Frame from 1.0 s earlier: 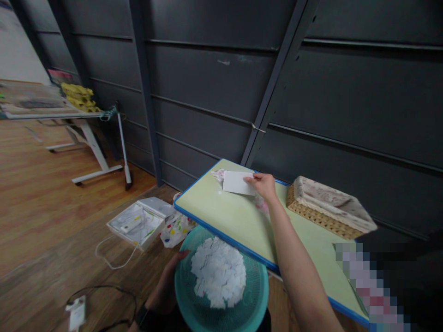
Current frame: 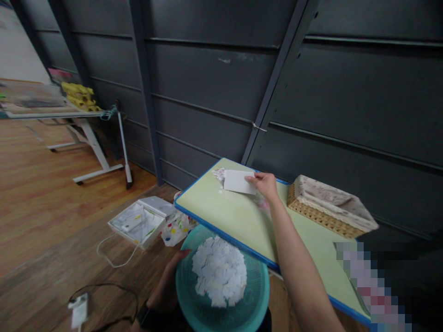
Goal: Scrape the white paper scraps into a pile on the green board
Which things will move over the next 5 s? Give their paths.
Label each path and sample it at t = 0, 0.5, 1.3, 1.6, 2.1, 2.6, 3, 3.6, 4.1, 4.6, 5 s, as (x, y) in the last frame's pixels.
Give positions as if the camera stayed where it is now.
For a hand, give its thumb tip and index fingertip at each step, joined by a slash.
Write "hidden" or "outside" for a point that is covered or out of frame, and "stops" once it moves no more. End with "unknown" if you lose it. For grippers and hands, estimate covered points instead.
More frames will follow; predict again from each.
white plastic scraper card: (239, 182) (243, 180) (235, 180) (232, 180) (226, 191) (218, 216) (222, 186) (242, 174) (236, 178) stops
teal basin of paper scraps: (222, 279) (222, 278) (216, 275) (215, 274) (211, 268) (213, 269) (212, 269) (215, 275) (218, 280) stops
small pile of white paper scraps: (220, 174) (222, 174) (219, 173) (218, 172) (232, 177) (232, 177) (232, 177) (232, 177) (228, 177) stops
left hand: (192, 251)/(197, 255) (192, 251)/(196, 254) (188, 250)/(189, 254) (187, 249)/(189, 253) (181, 247)/(184, 250) (183, 248)/(186, 249) (181, 247)/(184, 250) (186, 249)/(189, 254) (189, 250)/(194, 251) stops

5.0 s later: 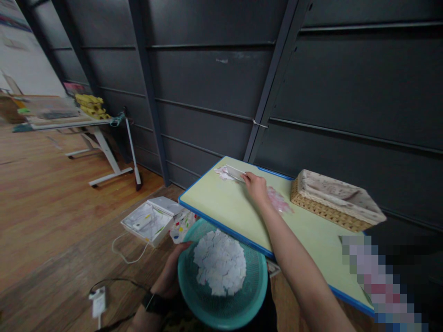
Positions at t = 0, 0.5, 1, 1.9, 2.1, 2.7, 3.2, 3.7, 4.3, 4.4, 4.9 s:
white plastic scraper card: (236, 173) (238, 173) (241, 172) (242, 174) (241, 175) (241, 174) (242, 175) (245, 177) (249, 176) (246, 176) (239, 176)
right hand: (243, 176)/(243, 175) (246, 174)/(246, 173) (249, 172)/(250, 174) (251, 171)/(252, 174) (250, 172)/(251, 176) (251, 170)/(252, 177) (251, 172)/(252, 177) (255, 171)/(256, 176) (258, 170)/(260, 175) (255, 171)/(257, 175) (248, 172)/(250, 178)

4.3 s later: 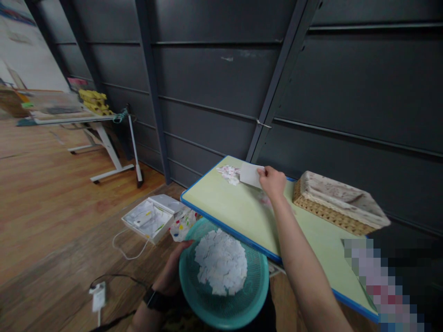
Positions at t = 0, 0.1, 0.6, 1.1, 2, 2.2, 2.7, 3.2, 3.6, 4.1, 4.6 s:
white plastic scraper card: (251, 176) (249, 176) (242, 176) (240, 178) (246, 175) (242, 175) (246, 176) (242, 177) (242, 176) (246, 178) (245, 178)
right hand: (261, 170)/(262, 175) (258, 171)/(260, 175) (251, 172)/(252, 178) (249, 173)/(251, 179) (254, 171)/(256, 178) (249, 172)/(251, 178) (255, 171)/(257, 177) (251, 172)/(253, 180) (251, 171)/(255, 180) (254, 172)/(259, 180) (253, 172)/(260, 180)

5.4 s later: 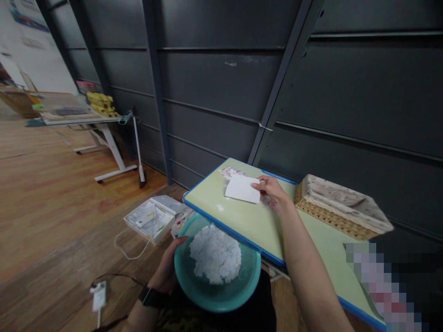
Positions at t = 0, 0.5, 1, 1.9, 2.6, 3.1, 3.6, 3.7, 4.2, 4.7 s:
white plastic scraper card: (243, 188) (247, 190) (237, 194) (246, 195) (224, 180) (243, 180) (251, 182) (252, 182) (243, 188) (238, 197)
teal basin of paper scraps: (217, 261) (215, 260) (216, 262) (249, 290) (254, 294) (250, 291) (232, 277) (229, 274) (222, 263) (221, 265)
left hand: (190, 240)/(193, 243) (187, 239)/(190, 243) (189, 240)/(191, 243) (216, 259)/(223, 258) (219, 262)/(229, 267) (218, 260)/(224, 265) (201, 248)/(205, 250) (200, 246)/(205, 248) (193, 242)/(198, 242) (192, 241)/(197, 238)
right hand: (251, 185)/(256, 184) (253, 186)/(260, 184) (243, 189)/(249, 187) (255, 193)/(264, 189) (236, 180)/(241, 180) (255, 174)/(254, 175) (263, 175)/(261, 176) (262, 176)/(261, 177) (251, 180)/(251, 182) (243, 189)/(245, 190)

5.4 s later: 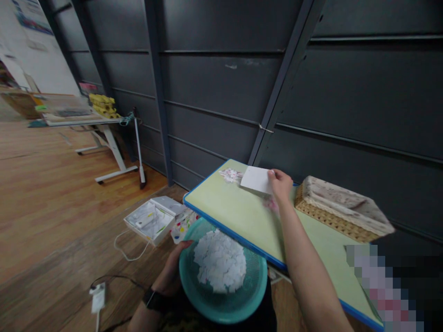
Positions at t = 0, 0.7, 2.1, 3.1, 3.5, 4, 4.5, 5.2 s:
white plastic scraper card: (257, 180) (247, 176) (249, 178) (241, 177) (245, 177) (247, 179) stops
right hand: (270, 171)/(268, 171) (256, 175)/(255, 173) (260, 173)/(259, 171) (250, 176)/(248, 174) (254, 175)/(253, 172) (256, 175)/(256, 172) stops

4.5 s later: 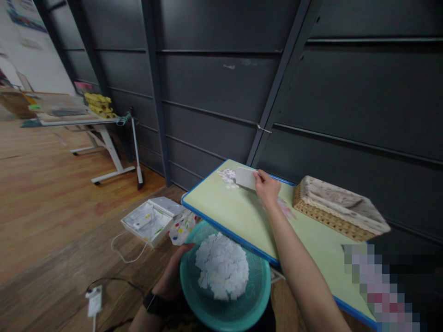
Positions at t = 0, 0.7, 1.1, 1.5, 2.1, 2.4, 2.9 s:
right hand: (256, 174)/(256, 172) (257, 175)/(258, 173) (257, 173)/(256, 171) (247, 178)/(246, 175) (248, 176)/(248, 173) (257, 174)/(258, 172) (253, 175)/(252, 173)

